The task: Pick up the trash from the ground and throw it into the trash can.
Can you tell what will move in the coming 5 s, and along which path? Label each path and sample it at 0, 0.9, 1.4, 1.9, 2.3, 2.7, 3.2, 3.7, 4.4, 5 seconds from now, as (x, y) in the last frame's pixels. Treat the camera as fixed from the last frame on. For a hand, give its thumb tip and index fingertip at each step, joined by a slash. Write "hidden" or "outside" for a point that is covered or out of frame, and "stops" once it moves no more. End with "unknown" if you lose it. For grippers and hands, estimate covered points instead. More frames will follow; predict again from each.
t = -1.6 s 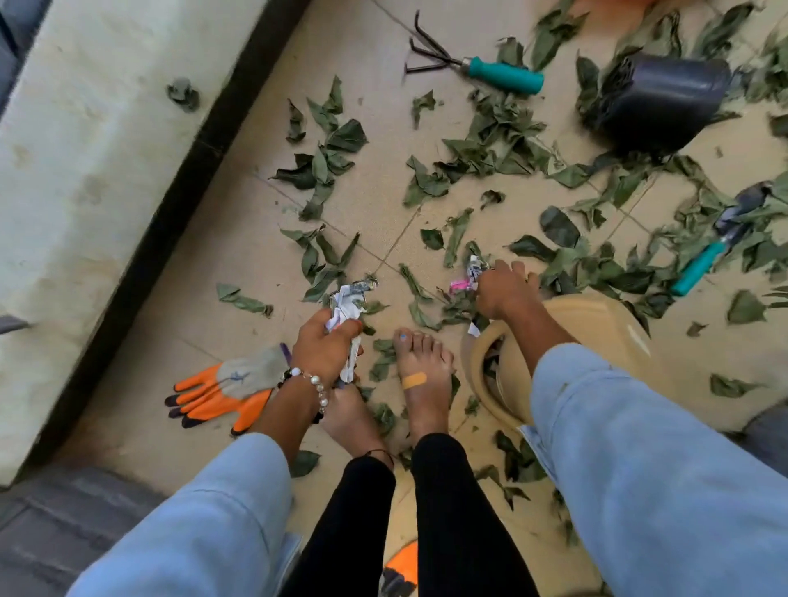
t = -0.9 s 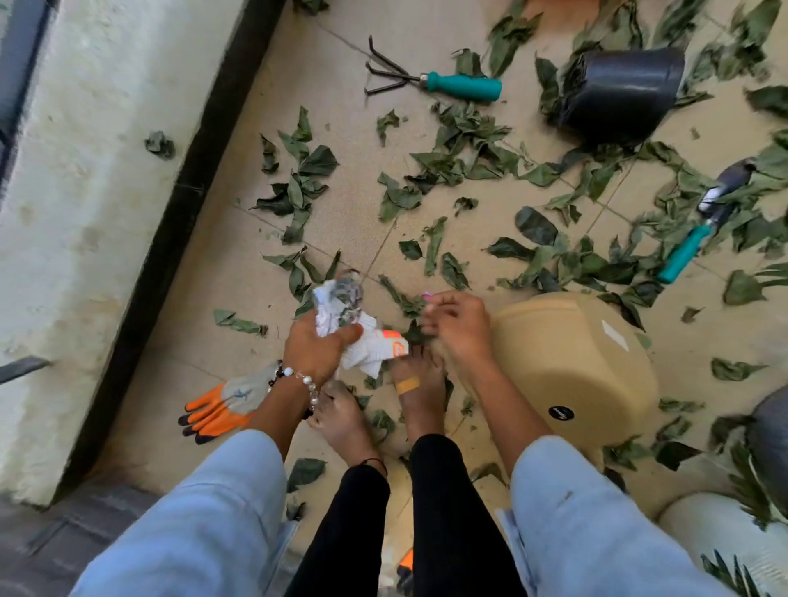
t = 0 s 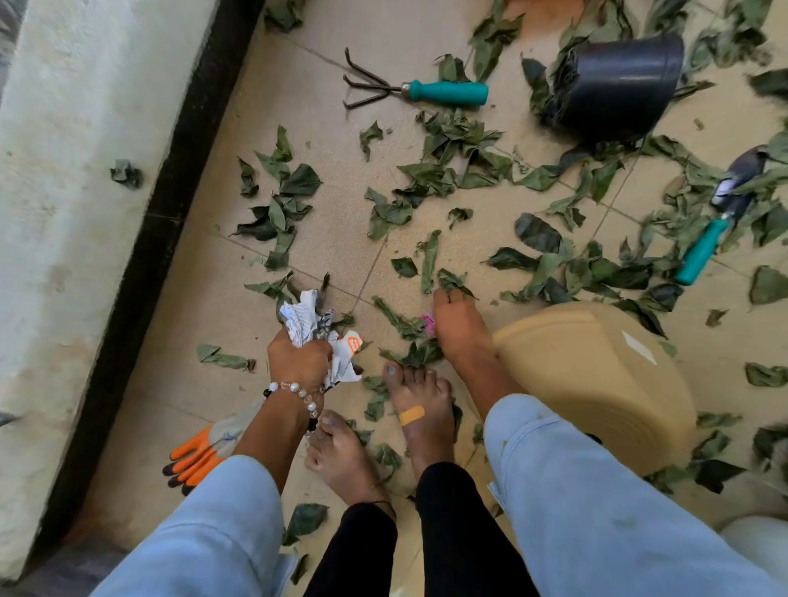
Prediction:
bunch of crumpled paper wrappers: (315, 332) (346, 465) hidden hidden hidden hidden hidden hidden hidden hidden
small pink wrapper: (427, 325) (456, 474) hidden hidden hidden hidden hidden hidden hidden hidden
right hand: (447, 314)/(443, 293) (494, 490)/(442, 454) unknown

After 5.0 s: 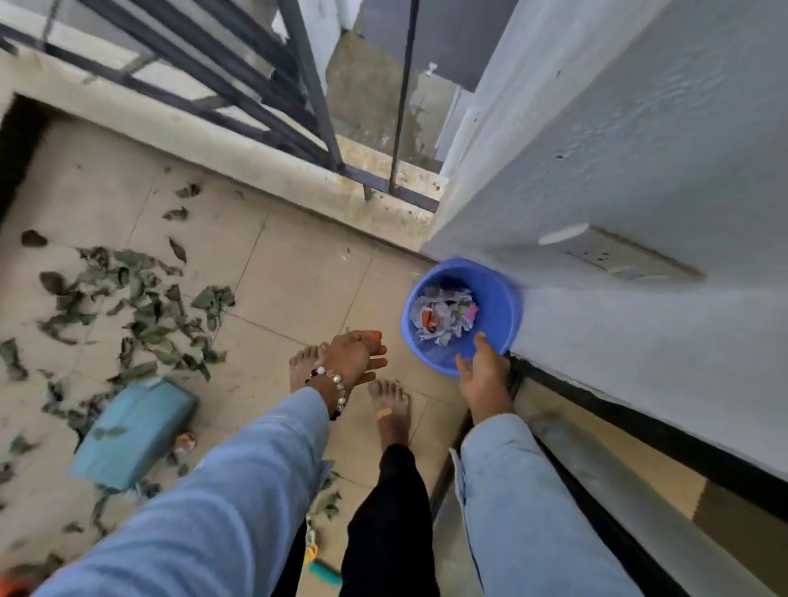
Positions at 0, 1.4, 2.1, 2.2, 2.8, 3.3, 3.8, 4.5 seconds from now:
yellow and white wrapper: (302, 544) (302, 544) (301, 545) (287, 553) outside (176, 576) stops
left hand: (373, 349)/(383, 340) outside (316, 581)/(311, 583) (303, 580)/(304, 580) outside (141, 593)/(134, 590) outside/(129, 592) outside/(124, 595)
right hand: (475, 337)/(476, 337) outside (288, 552)/(297, 533) (277, 555)/(288, 537) (140, 585)/(136, 586) (191, 463)/(192, 457) (192, 473)/(189, 445) (123, 501)/(126, 491)

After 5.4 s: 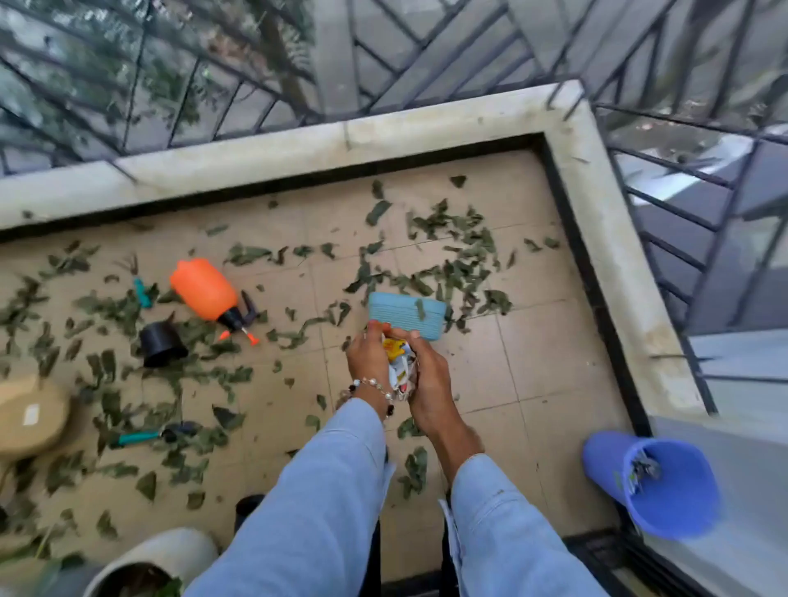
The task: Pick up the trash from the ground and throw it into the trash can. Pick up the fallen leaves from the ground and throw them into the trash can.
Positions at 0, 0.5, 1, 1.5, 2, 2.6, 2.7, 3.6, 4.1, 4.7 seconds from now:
yellow and white wrapper: (398, 363) (647, 478) (687, 524) (633, 484) (633, 484) hidden hidden hidden hidden hidden
left hand: (394, 327)/(404, 333) (700, 429)/(701, 441) (718, 495)/(711, 507) (676, 490)/(676, 492) (681, 469)/(689, 475) (288, 447)/(300, 449) (220, 454)/(231, 458) outside outside outside
right hand: (409, 339)/(394, 334) (694, 485)/(704, 471) (741, 524)/(744, 527) (711, 531)/(682, 524) (710, 500)/(709, 501) (381, 430)/(381, 434) (315, 426)/(322, 436) outside outside outside

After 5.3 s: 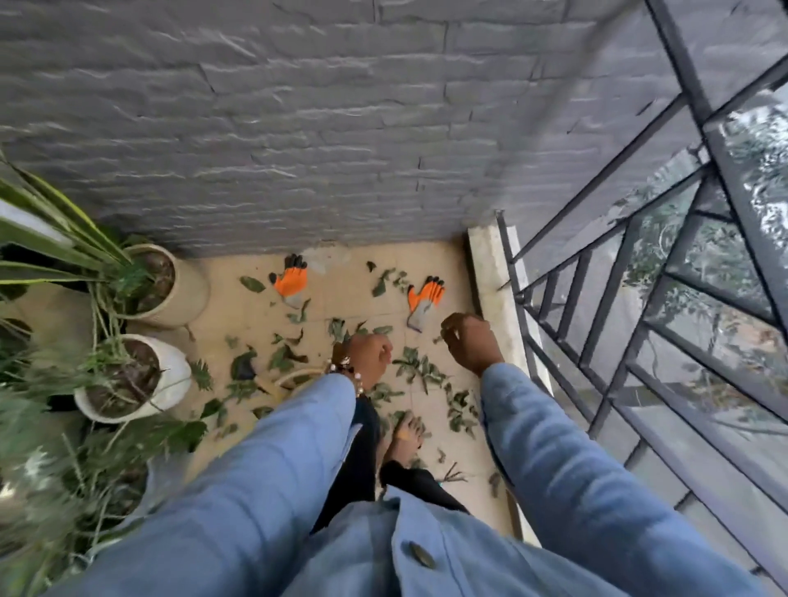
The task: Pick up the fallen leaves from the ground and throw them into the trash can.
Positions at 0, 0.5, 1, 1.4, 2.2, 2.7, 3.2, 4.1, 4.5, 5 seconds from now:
handful of dry green leaves: hidden hidden hidden hidden (300, 311) (298, 314) (267, 327) (268, 337) (248, 350) (230, 347)
left hand: (383, 352)/(388, 355) (314, 278)/(319, 280) (274, 278)/(279, 279) (278, 313)/(282, 315) (304, 351)/(305, 350) (294, 335)/(293, 332) (261, 334)/(264, 326) (253, 347)/(266, 339) (243, 362)/(237, 353) (206, 367)/(225, 343)
right hand: (447, 331)/(448, 334) (407, 272)/(407, 272) (307, 238)/(307, 242) (305, 269)/(306, 269) (309, 313)/(303, 317) (301, 317)/(297, 317) (265, 322)/(264, 327) (268, 336)/(267, 338) (234, 329)/(231, 332) (218, 294)/(218, 294)

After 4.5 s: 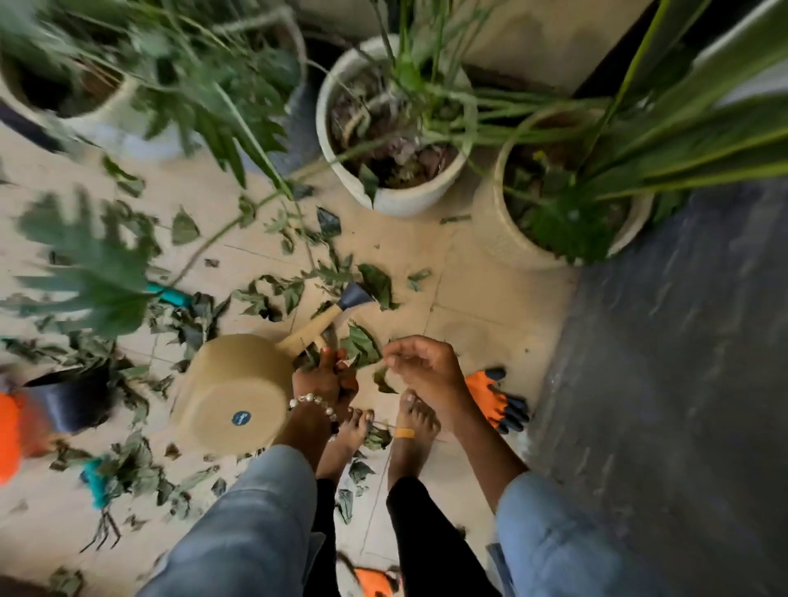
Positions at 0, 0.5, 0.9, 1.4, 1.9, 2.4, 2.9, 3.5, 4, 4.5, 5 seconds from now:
handful of dry green leaves: (340, 375) (196, 565) outside (346, 365) (350, 333) (316, 365) (302, 384) (300, 397) (318, 379) (317, 394) (309, 383)
left hand: (324, 353)/(340, 354) (161, 471)/(219, 550) (184, 592)/outside (338, 352)/(348, 347) (347, 306)/(362, 324) (293, 323)/(329, 342) (306, 378)/(311, 373) (301, 376)/(312, 386) (295, 365)/(319, 381) (320, 378)/(309, 386) (312, 375)/(296, 374)
right hand: (391, 364)/(387, 356) (439, 465)/(434, 475) (425, 495)/(417, 504) (426, 306)/(416, 292) (399, 318)/(393, 311) (317, 361)/(322, 361) (367, 364)/(364, 358) (346, 363)/(341, 353) (315, 375)/(309, 366) (341, 371)/(330, 375) (383, 365)/(382, 346)

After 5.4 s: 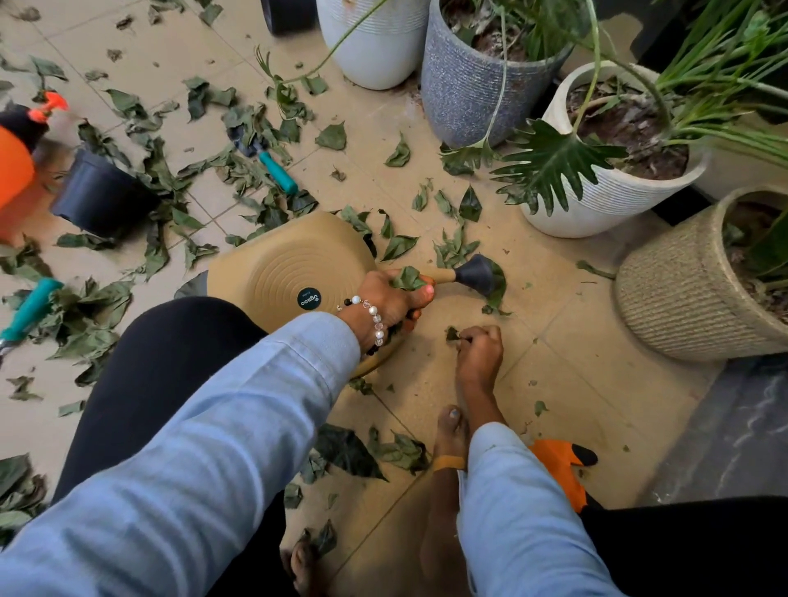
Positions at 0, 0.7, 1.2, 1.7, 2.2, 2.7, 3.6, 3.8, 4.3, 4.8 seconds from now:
handful of dry green leaves: (406, 289) (416, 317) (468, 336) (454, 328) (437, 288) (419, 285) (427, 267) (444, 255) (475, 249) (435, 256)
thin rolled leaf: (596, 270) (596, 270) (596, 270) (596, 270) (596, 270) (596, 270) (596, 270) (596, 270) (596, 270) (560, 257)
left hand: (432, 290)/(427, 291) (431, 283)/(429, 302) (504, 292)/(486, 314) (478, 288)/(459, 304) (453, 245)/(458, 276) (430, 246)/(433, 276) (440, 238)/(439, 245) (450, 232)/(454, 221) (487, 222)/(495, 248) (443, 234)/(457, 239)
right hand: (461, 340)/(459, 328) (453, 313)/(464, 300) (477, 332)/(473, 314) (520, 403)/(539, 385) (523, 336)/(518, 329) (507, 309)/(503, 310) (432, 262)/(439, 248) (483, 245)/(499, 256) (572, 285)/(569, 279) (563, 261)/(561, 256)

